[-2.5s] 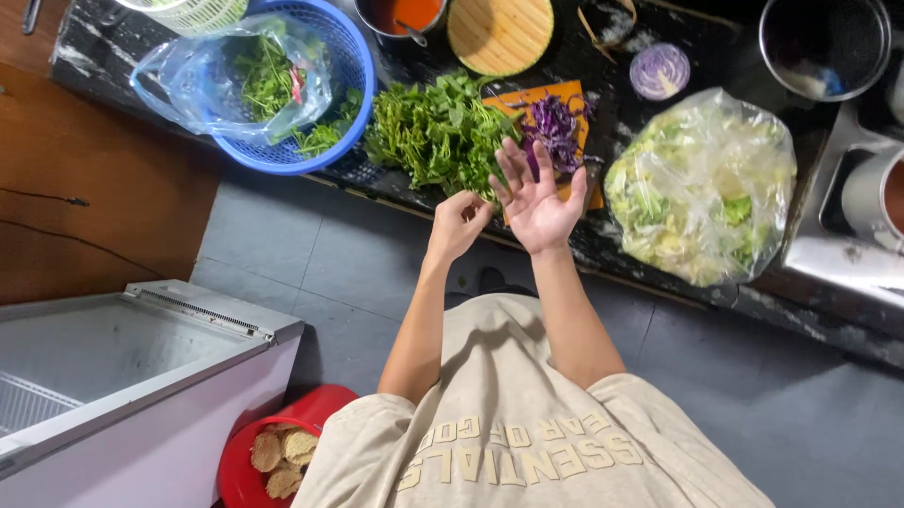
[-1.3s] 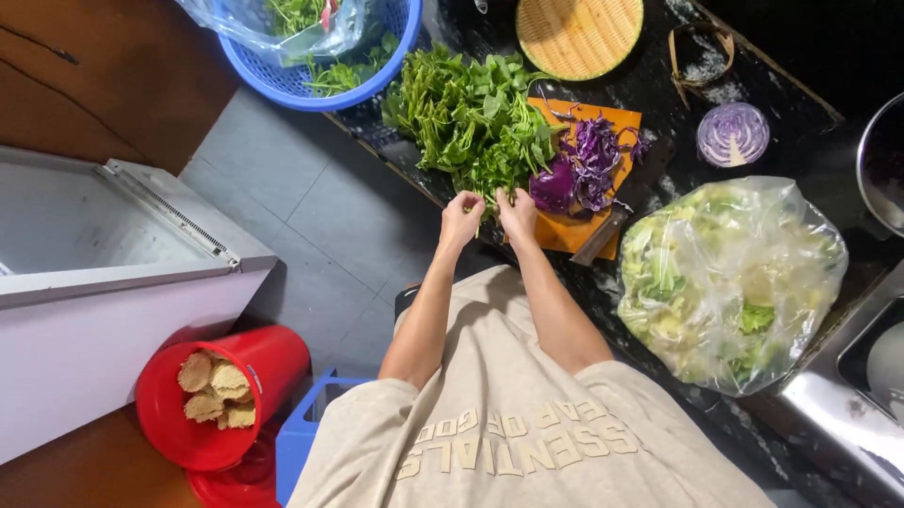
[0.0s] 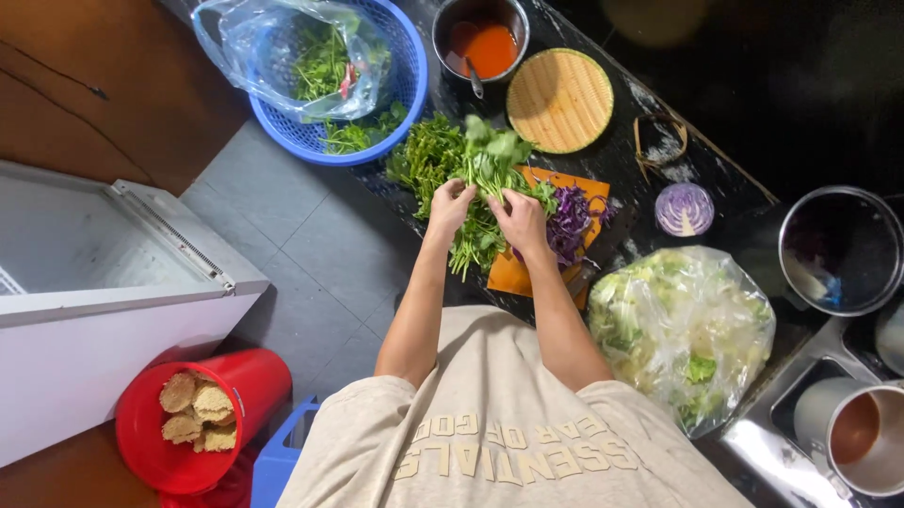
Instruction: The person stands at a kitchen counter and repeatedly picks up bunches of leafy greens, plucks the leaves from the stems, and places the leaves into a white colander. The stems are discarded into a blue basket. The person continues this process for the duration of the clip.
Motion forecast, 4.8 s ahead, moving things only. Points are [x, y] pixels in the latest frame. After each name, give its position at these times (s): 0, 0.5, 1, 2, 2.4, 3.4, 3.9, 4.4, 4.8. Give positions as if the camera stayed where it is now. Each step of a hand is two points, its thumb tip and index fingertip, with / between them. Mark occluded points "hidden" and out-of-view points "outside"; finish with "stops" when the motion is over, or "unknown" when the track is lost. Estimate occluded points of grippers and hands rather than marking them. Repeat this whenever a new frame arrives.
leafy green sprig: [492, 158] [470, 164] [467, 206] [442, 141] [428, 125] [313, 113] outside [311, 21] outside
left hand: [473, 185]/[468, 182] [438, 177]/[427, 161] [452, 194]/[456, 196] [444, 178]/[440, 171] [395, 159]/[400, 149] [301, 71]/[311, 96] [299, 58]/[297, 62] [307, 62]/[312, 76] [292, 51]/[300, 57]
right hand: [490, 199]/[501, 195] [489, 179]/[492, 194] [496, 211]/[482, 209] [471, 183]/[477, 201] [414, 146]/[418, 141] [287, 111]/[287, 89] [330, 78]/[333, 74] [338, 77]/[339, 71] [364, 66]/[354, 59]

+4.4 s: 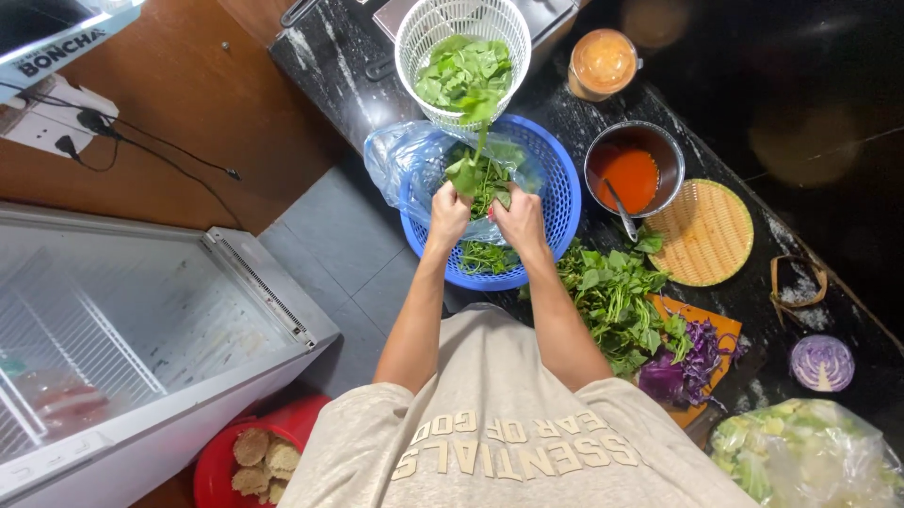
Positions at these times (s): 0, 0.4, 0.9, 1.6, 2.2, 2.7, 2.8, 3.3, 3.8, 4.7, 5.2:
leafy green sprig: [477, 148] [483, 135] [494, 141] [492, 149] [503, 149] [504, 167] [500, 173] [485, 160] [480, 164] [495, 177] [489, 173]
left hand: [467, 181]/[467, 191] [463, 177]/[465, 179] [467, 180]/[470, 177] [468, 177]/[470, 188] [476, 175]/[479, 185] [490, 206]/[496, 220] [496, 203]/[503, 221] [483, 181]/[494, 186] [473, 181]/[480, 187] stops
right hand: [495, 197]/[494, 190] [520, 189]/[513, 183] [498, 188]/[501, 176] [488, 203]/[489, 193] [528, 175]/[522, 192] [518, 174]/[514, 175] [509, 178]/[505, 183] [504, 187]/[507, 183] [491, 207]/[491, 205] [516, 184]/[511, 183] [491, 203]/[491, 191]

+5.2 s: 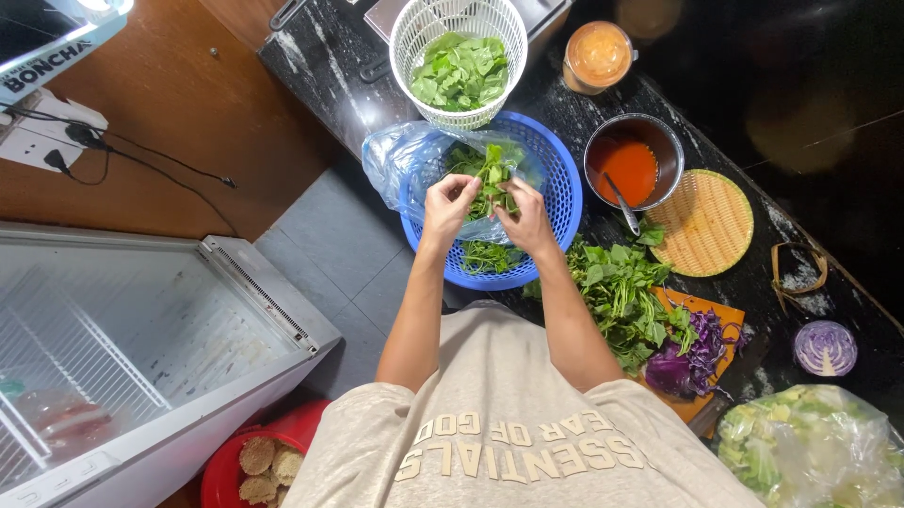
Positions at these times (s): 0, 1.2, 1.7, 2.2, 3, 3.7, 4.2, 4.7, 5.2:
leafy green sprig: [492, 174] [455, 172] [459, 173] [450, 175] [446, 178] [459, 172] [464, 168] [502, 185] [505, 202]
left hand: [477, 182]/[477, 183] [479, 187]/[471, 168] [485, 190]/[483, 179] [474, 187]/[466, 175] [478, 200]/[473, 180] [473, 195]/[468, 187] [473, 186]/[484, 182] [493, 205]/[494, 203] [489, 211]/[496, 214]
right hand: [494, 203]/[494, 191] [495, 203]/[497, 208] [500, 206]/[515, 215] [491, 207]/[507, 219] [526, 190]/[533, 201] [492, 197]/[498, 197] [511, 186]/[506, 195] [501, 202]/[498, 198] [503, 217]/[505, 211]

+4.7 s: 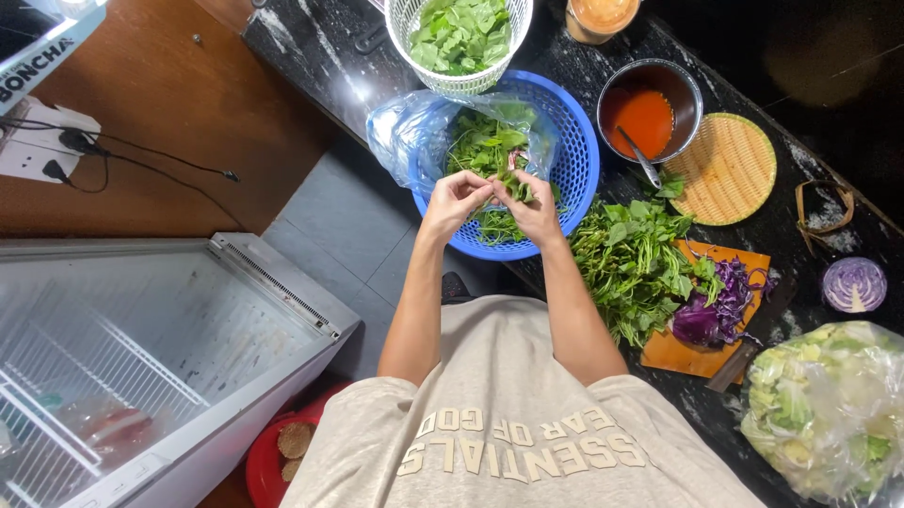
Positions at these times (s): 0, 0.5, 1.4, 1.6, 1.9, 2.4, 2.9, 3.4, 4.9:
leafy green sprig: [496, 167] [501, 184] [493, 189] [491, 190] [489, 194] [495, 185] hidden hidden hidden
left hand: [489, 188]/[489, 186] [485, 195]/[493, 197] [482, 196]/[486, 200] [482, 197]/[486, 202] [483, 203]/[487, 206] [489, 192]/[488, 201] [510, 204]/[509, 207] [500, 200]/[509, 191] [573, 225]/[572, 222]
right hand: [495, 185]/[492, 181] [499, 200]/[501, 193] [493, 197]/[495, 195] [496, 196]/[495, 192] [490, 201]/[497, 199] [499, 203]/[503, 189] [538, 210]/[545, 204] [530, 197]/[538, 202] [602, 230]/[619, 213]

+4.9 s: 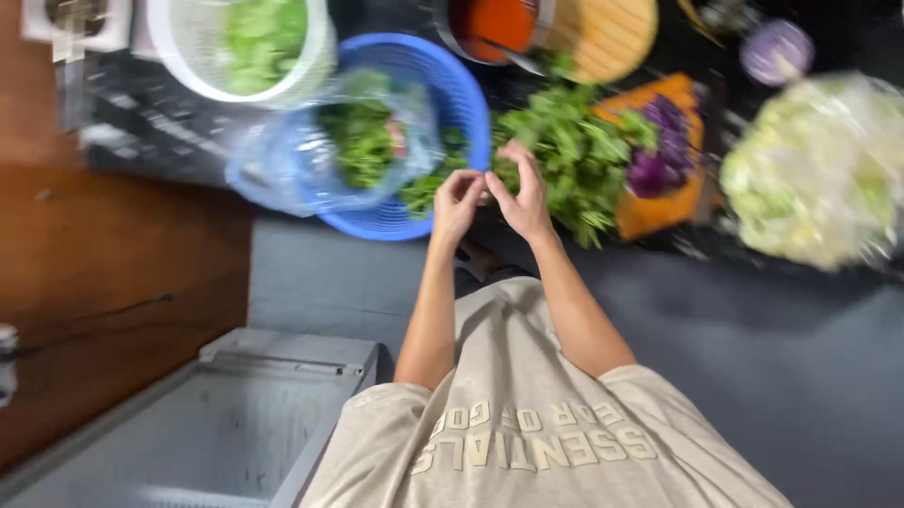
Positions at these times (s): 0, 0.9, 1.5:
small bunch of leafy greens: hidden [613, 158] [603, 141]
left hand: [482, 179]/[482, 177] [590, 199]/[585, 190] [570, 188]/[576, 166]
right hand: [495, 175]/[506, 150] [613, 185]/[622, 185] [635, 168]/[640, 155]

